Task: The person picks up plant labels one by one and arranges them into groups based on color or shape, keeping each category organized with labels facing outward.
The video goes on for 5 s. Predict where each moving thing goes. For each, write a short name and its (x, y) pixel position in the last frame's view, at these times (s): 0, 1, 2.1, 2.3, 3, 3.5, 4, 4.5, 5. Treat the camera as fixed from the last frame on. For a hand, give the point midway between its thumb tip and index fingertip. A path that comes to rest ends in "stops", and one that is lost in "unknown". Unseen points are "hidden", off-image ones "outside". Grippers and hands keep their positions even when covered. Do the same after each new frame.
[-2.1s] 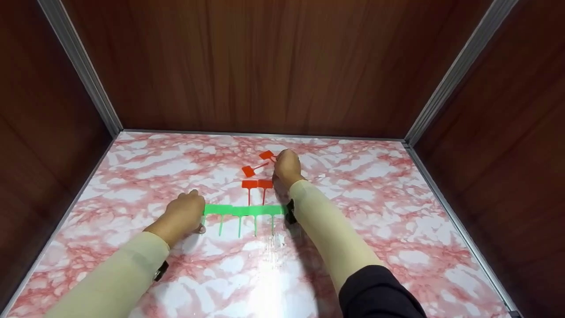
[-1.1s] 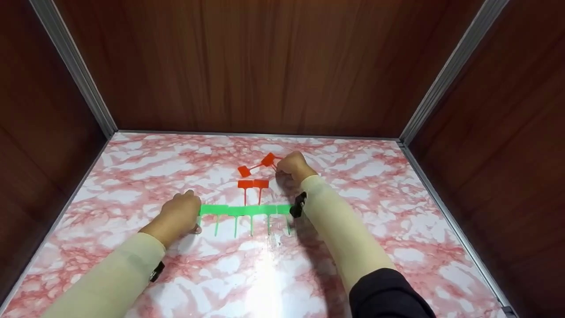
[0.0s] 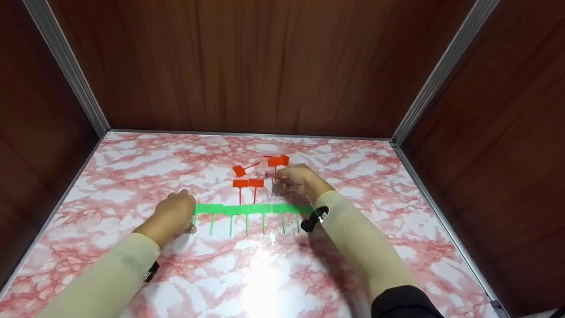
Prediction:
red T-shaped plant label: (275, 163) (273, 178) (270, 183) stops
right hand: (279, 173) (279, 186) (280, 191) (280, 192) (282, 191) (279, 188) (269, 173) (258, 164) (252, 168)

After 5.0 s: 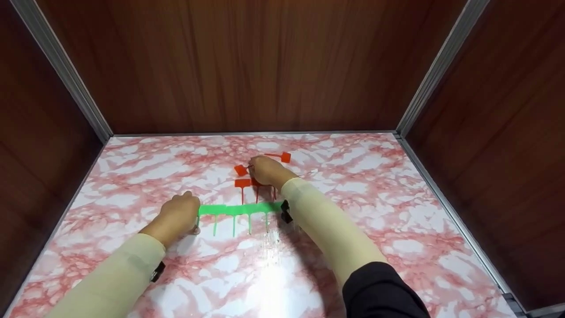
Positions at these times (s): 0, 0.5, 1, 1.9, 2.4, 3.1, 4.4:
red T-shaped plant label: (241, 170) (240, 168) (243, 166) (258, 155) (277, 160) (291, 178) (290, 181)
right hand: (254, 167) (255, 169) (258, 168) (267, 165) (285, 169) (298, 184) (299, 189)

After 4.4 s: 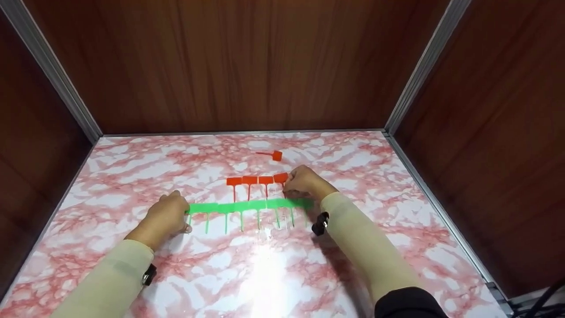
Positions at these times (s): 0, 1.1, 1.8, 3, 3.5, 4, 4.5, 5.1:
right hand: (290, 186) (291, 187) (281, 180) (261, 159) (275, 165) (279, 161) (280, 162) (284, 164)

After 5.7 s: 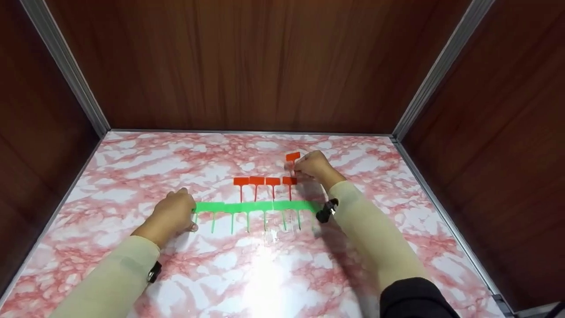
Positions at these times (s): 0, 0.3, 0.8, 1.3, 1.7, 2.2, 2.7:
red T-shaped plant label: (293, 157) (301, 166) (306, 178) stops
right hand: (299, 166) (307, 173) (312, 187) (315, 191) stops

